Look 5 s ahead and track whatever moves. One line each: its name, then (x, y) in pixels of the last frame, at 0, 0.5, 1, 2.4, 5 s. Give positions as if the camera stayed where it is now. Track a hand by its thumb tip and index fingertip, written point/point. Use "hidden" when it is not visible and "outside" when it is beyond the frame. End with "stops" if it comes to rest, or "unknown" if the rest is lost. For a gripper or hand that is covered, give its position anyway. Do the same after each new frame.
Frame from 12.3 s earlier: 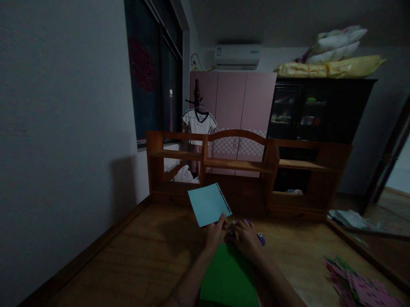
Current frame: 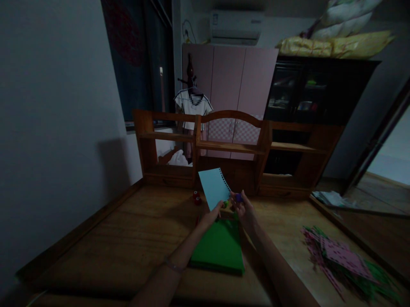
small purple craft punch: (238, 198) (237, 198) (236, 198) (238, 198) (227, 200)
left hand: (223, 201)/(223, 211) (220, 200)/(222, 207) (220, 200)/(220, 202) (221, 200)/(222, 213) unknown
right hand: (243, 193)/(235, 194) (242, 193)/(234, 194) (241, 194)/(234, 194) (242, 193)/(236, 194) (227, 204)/(227, 201)

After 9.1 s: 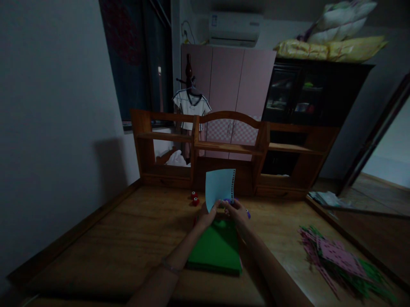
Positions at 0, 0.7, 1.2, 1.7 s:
light blue sheet of paper with punched edge: (220, 187) hidden hidden (208, 181)

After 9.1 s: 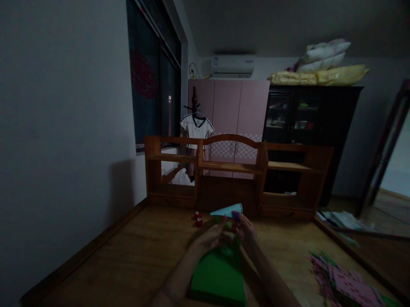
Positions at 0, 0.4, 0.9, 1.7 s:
light blue sheet of paper with punched edge: (228, 210) (219, 204) (216, 202) (212, 201)
small purple craft punch: (236, 217) (229, 220) (233, 217) (228, 221)
left hand: (224, 218)/(234, 228) (220, 216)/(222, 217) (218, 218)/(218, 220) (217, 218)/(217, 225)
right hand: (240, 217)/(235, 215) (230, 222)/(227, 219) (231, 220)/(231, 213) (228, 225)/(228, 220)

